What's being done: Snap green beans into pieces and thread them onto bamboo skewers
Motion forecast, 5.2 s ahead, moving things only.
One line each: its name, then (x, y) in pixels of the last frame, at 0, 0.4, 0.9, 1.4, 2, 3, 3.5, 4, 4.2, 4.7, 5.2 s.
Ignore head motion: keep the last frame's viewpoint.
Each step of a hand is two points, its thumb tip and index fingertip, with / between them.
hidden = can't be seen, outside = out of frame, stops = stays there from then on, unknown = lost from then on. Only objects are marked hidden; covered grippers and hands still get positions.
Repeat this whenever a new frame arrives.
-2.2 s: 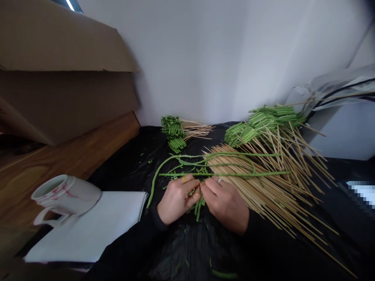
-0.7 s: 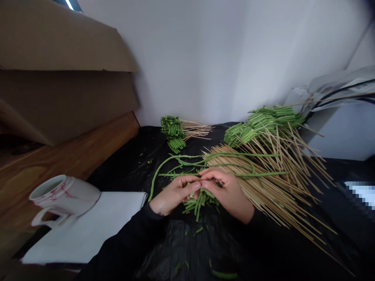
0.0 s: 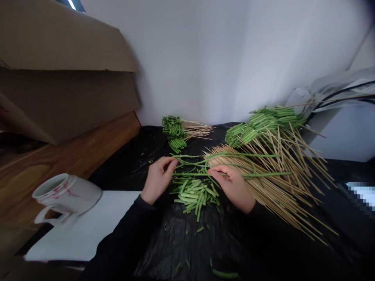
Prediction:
long green bean: (176, 157) (162, 165) (186, 151) (205, 176) (262, 184) (268, 181) (268, 206) (273, 216) (266, 213) (280, 221) (282, 221)
left hand: (178, 162)/(180, 163) (160, 174)/(158, 174) (183, 163)/(178, 161) (205, 181)/(200, 180) (203, 183)/(204, 185) (192, 180)/(194, 182) (185, 166)/(188, 172) (202, 185)/(204, 189) (212, 206)/(213, 209) (198, 186)/(204, 177) (199, 185)/(202, 183)
right hand: (211, 171)/(208, 173) (210, 172)/(207, 174) (206, 174)/(202, 174) (207, 173)/(206, 178) (204, 184)/(205, 181) (217, 175)/(210, 170) (208, 179)/(204, 172) (210, 177)/(206, 181) (215, 171)/(211, 176) (207, 183)/(206, 188) (206, 184)/(205, 188)

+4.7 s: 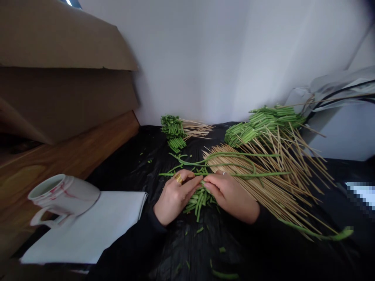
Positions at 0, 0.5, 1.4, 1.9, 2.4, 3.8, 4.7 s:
long green bean: (280, 221) (282, 221) (273, 222) (271, 220) (269, 219) (261, 199) (259, 197)
handful of green bean pieces: hidden hidden hidden (166, 166) (181, 176) (174, 173) (183, 186)
left hand: (198, 186)/(204, 177) (198, 185)/(202, 183) (201, 180)/(201, 177) (165, 156)/(168, 159) (197, 179)/(194, 183) (192, 171)/(188, 177) (200, 185)/(201, 183)
right hand: (207, 183)/(206, 189) (205, 184)/(204, 188) (205, 183)/(204, 179) (206, 181)/(205, 181) (204, 184)/(202, 185) (210, 181)/(207, 180) (206, 184)/(202, 182)

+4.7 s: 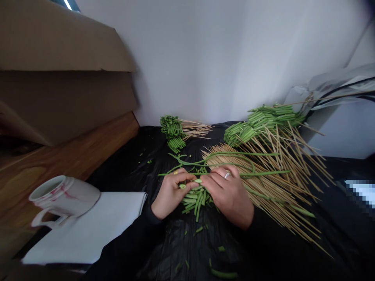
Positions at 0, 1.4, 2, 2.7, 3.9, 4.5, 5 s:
long green bean: (258, 196) (260, 209) (249, 207) (247, 202) (235, 195) (231, 195) (230, 195)
handful of green bean pieces: (182, 186) (172, 173) (174, 177) (188, 191) (189, 189) (183, 184) (184, 183)
left hand: (198, 184)/(200, 183) (187, 169)/(190, 173) (193, 179)/(191, 182) (205, 199)/(203, 199) (200, 191)/(203, 186) (199, 187)/(197, 185) (198, 183)/(196, 181)
right hand: (205, 184)/(201, 182) (206, 180)/(204, 181) (201, 186)/(200, 192) (209, 175)/(205, 179) (207, 187)/(206, 192) (204, 184)/(199, 185) (205, 182)/(197, 178)

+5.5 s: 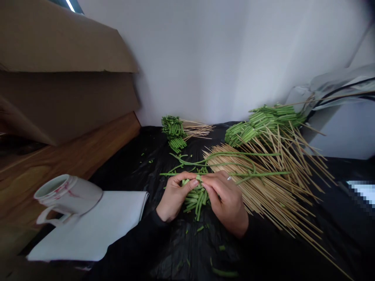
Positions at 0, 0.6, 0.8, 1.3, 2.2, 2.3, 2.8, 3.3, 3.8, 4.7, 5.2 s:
long green bean: (229, 195) (237, 177) (237, 174) (239, 175) (238, 176) (238, 176) (239, 175) (228, 171) (219, 196) (227, 212) (228, 217)
handful of green bean pieces: (185, 183) (184, 186) (187, 188) (185, 188) (186, 184) (183, 180) (172, 171) (172, 177) (175, 180) (193, 201) (190, 200)
left hand: (199, 182)/(198, 179) (199, 183)/(204, 182) (202, 190)/(202, 186) (201, 187)/(205, 184) (190, 174)/(191, 170) (185, 170)/(187, 167) (182, 172)/(184, 167) (191, 177)/(189, 179) (190, 179)/(191, 182) (210, 216)/(209, 217) (209, 212)/(211, 213)
right hand: (208, 184)/(199, 182) (206, 181)/(203, 178) (206, 184)/(204, 183) (206, 185)/(205, 186) (205, 182)/(202, 184) (205, 182)/(202, 184) (207, 182)/(203, 182) (216, 175)/(209, 168) (203, 190)/(203, 194) (213, 169)/(211, 174) (212, 171)/(209, 174)

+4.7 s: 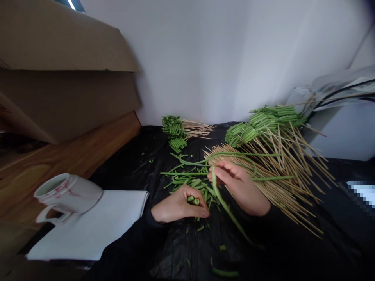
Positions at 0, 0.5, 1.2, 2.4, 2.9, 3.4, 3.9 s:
long green bean: (229, 212) (229, 216) (218, 189) (216, 192) (215, 190) stops
handful of green bean pieces: (193, 201) (191, 200) (177, 176) (178, 181) (174, 175) (162, 178) (175, 177)
left hand: (211, 215)/(210, 216) (210, 211)/(212, 212) (191, 171)/(190, 171) (196, 181)/(194, 180) (181, 168)/(183, 167) (165, 161)/(165, 161) (191, 175)/(189, 179)
right hand: (214, 169)/(212, 173) (213, 170)/(210, 174) (211, 185)/(208, 188) (203, 185)/(202, 186) stops

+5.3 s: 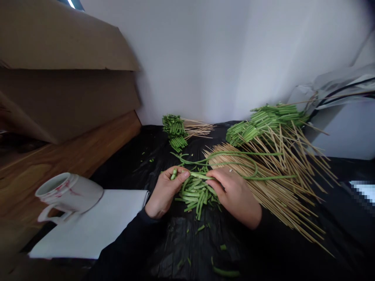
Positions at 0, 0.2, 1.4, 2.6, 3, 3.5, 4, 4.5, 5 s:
long green bean: (212, 180) (208, 175) (206, 179) (207, 184) (206, 180) (206, 180) (211, 205) (222, 195) (223, 199)
handful of green bean pieces: (174, 175) (176, 178) (181, 183) (180, 183) (170, 178) (176, 179) (182, 185) (191, 204) (182, 184)
left hand: (190, 172)/(189, 173) (195, 179)/(192, 171) (196, 183)/(196, 180) (192, 178)/(191, 177) (171, 163)/(170, 162) (194, 178)/(193, 177) (203, 189)/(199, 192) (209, 222)/(209, 221) (202, 187)/(197, 191)
right hand: (209, 180)/(207, 180) (212, 180)/(207, 178) (210, 180)/(206, 178) (203, 185)/(200, 185) (207, 181)/(204, 182) (207, 181)/(204, 180) (204, 186)/(203, 190) (217, 165)/(216, 169) (216, 168)/(213, 174)

